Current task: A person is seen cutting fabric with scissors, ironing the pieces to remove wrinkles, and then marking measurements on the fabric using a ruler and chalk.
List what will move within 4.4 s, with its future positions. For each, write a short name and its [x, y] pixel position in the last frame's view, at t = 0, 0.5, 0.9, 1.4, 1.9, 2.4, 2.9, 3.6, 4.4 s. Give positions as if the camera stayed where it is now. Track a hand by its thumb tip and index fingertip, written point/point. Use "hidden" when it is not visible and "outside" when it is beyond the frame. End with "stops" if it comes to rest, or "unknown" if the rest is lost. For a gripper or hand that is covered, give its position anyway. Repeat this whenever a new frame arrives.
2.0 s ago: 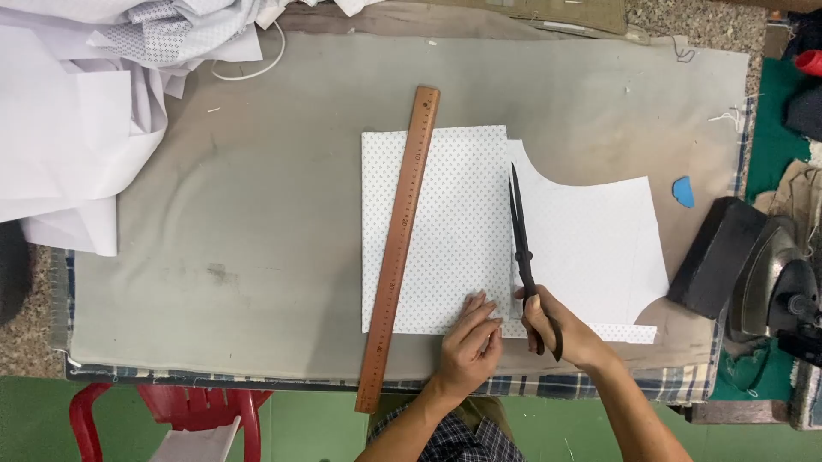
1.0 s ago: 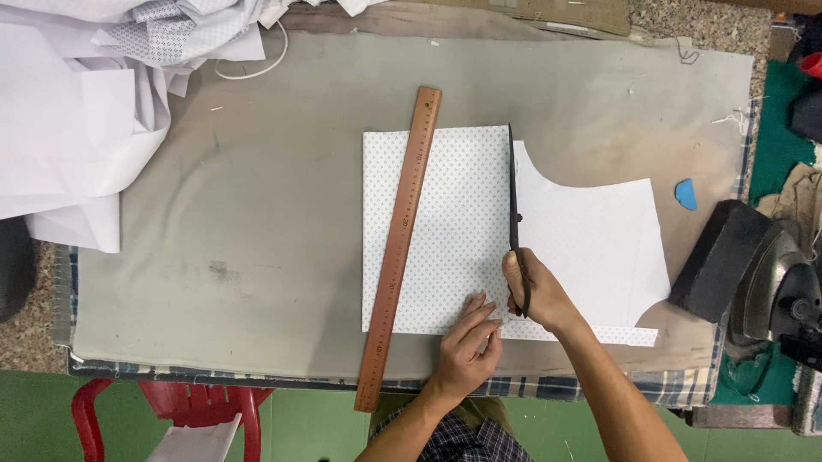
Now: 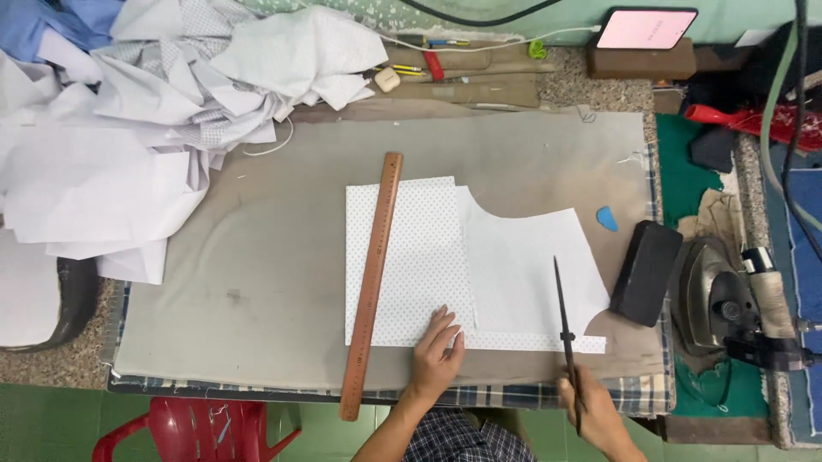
large black tailor's scissors: [566, 338] [588, 318] [587, 313] [587, 309] [578, 171] [585, 144] stops
steam iron: [719, 302] [719, 302] [719, 302] [719, 302] [719, 302] [719, 302] [732, 293] [751, 279] [489, 216]
thin white fabric strip: [470, 285] [470, 285] [459, 262] [347, 388] hidden hidden hidden hidden hidden
left hand: [461, 336]/[461, 326] [464, 247]/[461, 238] [461, 235]/[462, 239] [311, 433]/[305, 428] [393, 389]/[362, 382] [516, 345]/[506, 321] [543, 339]/[537, 314] [410, 265]/[387, 242] [410, 251]/[380, 224]
right hand: [561, 379]/[560, 374] [593, 359]/[592, 354] [588, 348]/[590, 349] [589, 345]/[589, 344] [576, 210]/[591, 204] [618, 184]/[618, 156] unknown

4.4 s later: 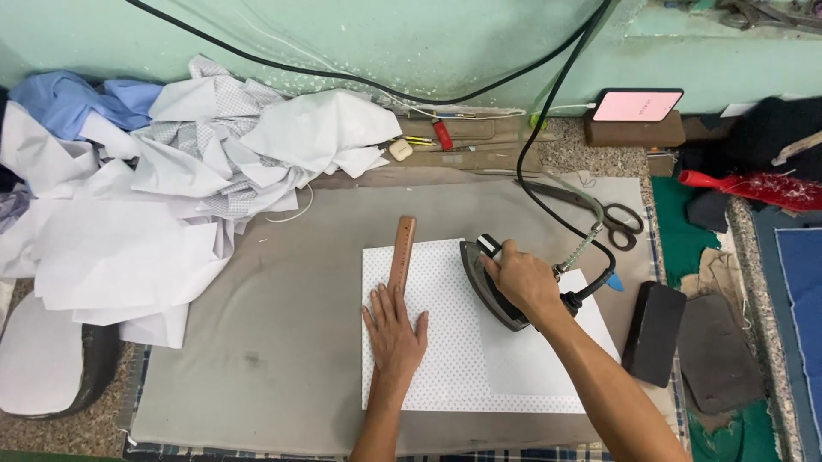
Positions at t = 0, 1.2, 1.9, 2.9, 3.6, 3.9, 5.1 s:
large black tailor's scissors: [591, 205] [591, 205] [591, 205] [593, 205] [596, 315] [586, 398] [584, 401]
steam iron: [505, 285] [528, 296] [803, 403] [754, 371] stops
left hand: [427, 314]/[398, 288] [426, 313]/[398, 288] [455, 332]/[431, 302] [478, 392]/[445, 372] [479, 407]/[452, 378] [448, 427]/[418, 397] [459, 427]/[432, 389]
right hand: [484, 260]/[508, 263] [491, 264]/[508, 268] [781, 361]/[792, 370] [615, 227]/[612, 203] [593, 330]/[580, 320] [582, 428]/[565, 405] [579, 450]/[573, 430]

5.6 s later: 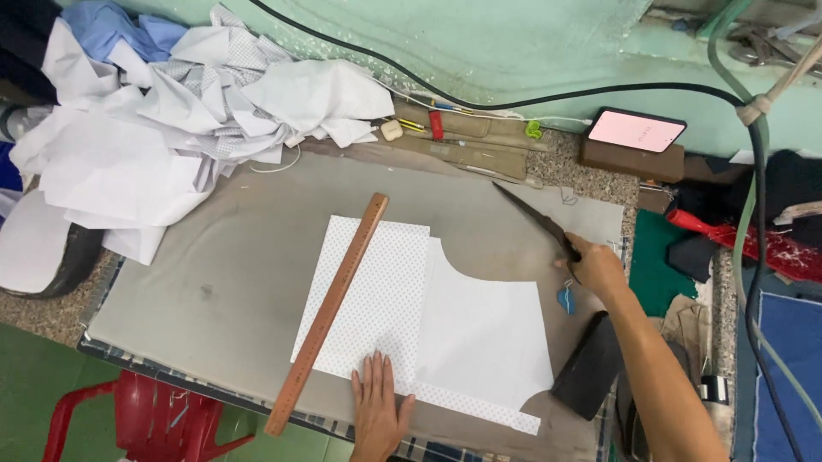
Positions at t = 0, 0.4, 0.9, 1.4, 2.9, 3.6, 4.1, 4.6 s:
steam iron: [681, 413] [681, 413] [673, 422] [688, 440] [399, 374] [432, 418] outside [681, 424]
black rectangular weight block: [588, 366] [588, 366] [588, 366] [588, 366] [588, 366] [588, 366] [588, 366] [603, 358]
left hand: [413, 394]/[387, 358] [414, 400]/[391, 365] [420, 415]/[410, 375] [336, 386]/[314, 350] [382, 345]/[376, 308] [392, 369]/[384, 326] [486, 405]/[467, 360] [626, 401]/[600, 348]
right hand: [556, 264]/[567, 234] [603, 291]/[610, 263] outside/[717, 444] [686, 407]/[711, 400] [389, 344]/[411, 355] [416, 391]/[440, 395] outside [686, 433]/[725, 422]

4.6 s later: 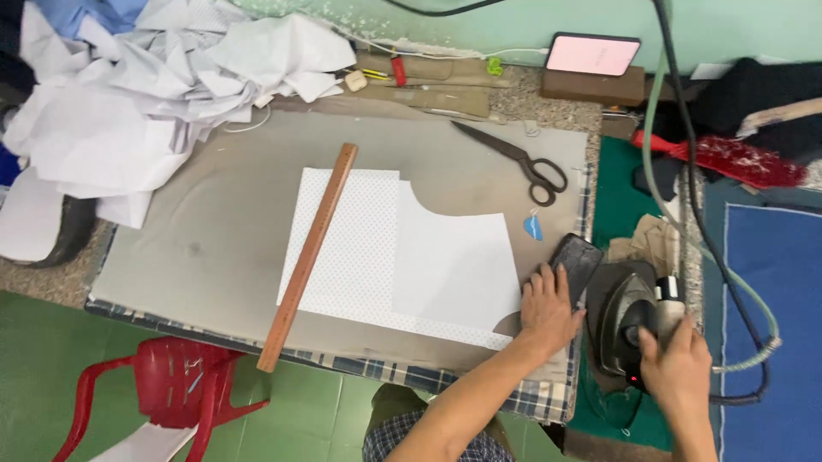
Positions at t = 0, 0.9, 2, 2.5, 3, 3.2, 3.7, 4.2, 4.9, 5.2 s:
large black tailor's scissors: [520, 155] [516, 156] [468, 392] [420, 404] [413, 413] [410, 416] [390, 394] [385, 389] [377, 370] [374, 365]
black rectangular weight block: [565, 275] [383, 283] [446, 202] stops
left hand: [586, 311]/[561, 266] [399, 304]/[374, 280] [410, 230]/[400, 195] [383, 310]/[374, 270] [412, 256]/[402, 219] [364, 303]/[364, 280] [373, 315]/[376, 300] [381, 321]/[382, 313] stops
right hand: [643, 334]/[681, 322] [543, 192]/[535, 165] [456, 438]/[454, 422] [408, 450]/[417, 446] unknown

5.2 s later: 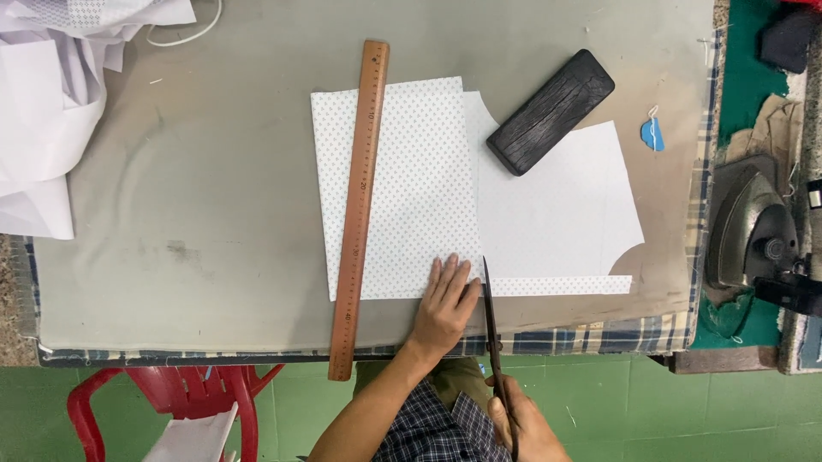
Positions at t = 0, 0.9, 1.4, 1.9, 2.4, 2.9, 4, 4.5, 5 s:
large black tailor's scissors: [493, 346] [495, 344] [494, 339] [493, 339] [495, 337] [491, 317] [487, 298] [486, 278] [486, 270]
right hand: [488, 393]/[479, 384] [494, 388]/[486, 383] [488, 388]/[484, 383] [487, 387]/[484, 391] [494, 381]/[484, 377] [486, 367]/[482, 358] [482, 348]/[478, 342] [480, 329]/[473, 310] [483, 319]/[476, 294]

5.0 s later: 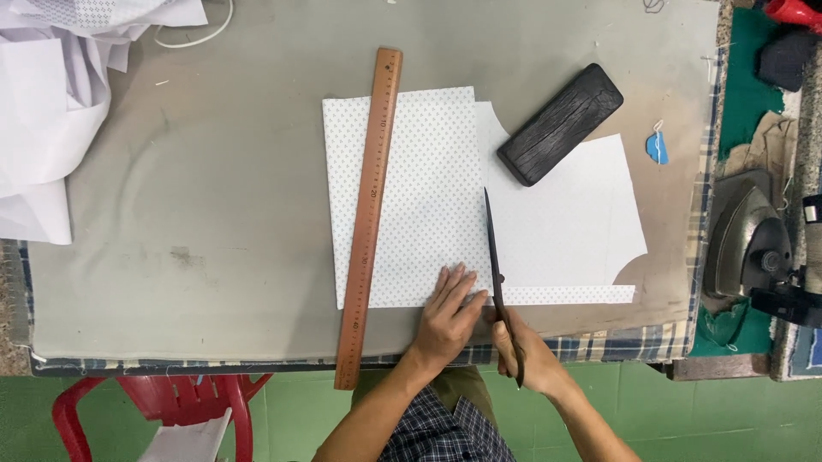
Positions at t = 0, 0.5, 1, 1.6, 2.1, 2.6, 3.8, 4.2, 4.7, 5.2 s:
large black tailor's scissors: [497, 280] [497, 275] [598, 301] [622, 9] outside stops
black rectangular weight block: [560, 124] [560, 124] [560, 124] [560, 124] [554, 116] [574, 60] stops
wooden ruler: [367, 218] [367, 218] [367, 218] [367, 218] [346, 208] [194, 124] stops
white dotted shirt fabric panel: [485, 208] [485, 208] [485, 208] [485, 208] [485, 208] [496, 216] [435, 218] [428, 213] [378, 272] outside
left hand: [482, 300]/[485, 291] [485, 301]/[484, 290] [485, 290]/[484, 283] [428, 281]/[416, 269] [339, 304]/[315, 303] [365, 237]/[356, 226] [203, 303]/[200, 287] [214, 316]/[206, 292] [119, 386]/[106, 381] outside
right hand: [493, 329]/[483, 303] [497, 326]/[481, 310] [592, 345]/[569, 331] [633, 61]/[637, 16] [545, 154]/[531, 124] [537, 275]/[554, 250] [525, 318]/[550, 284] [516, 316]/[545, 285] [477, 363]/[520, 322] [605, 429]/[601, 413]

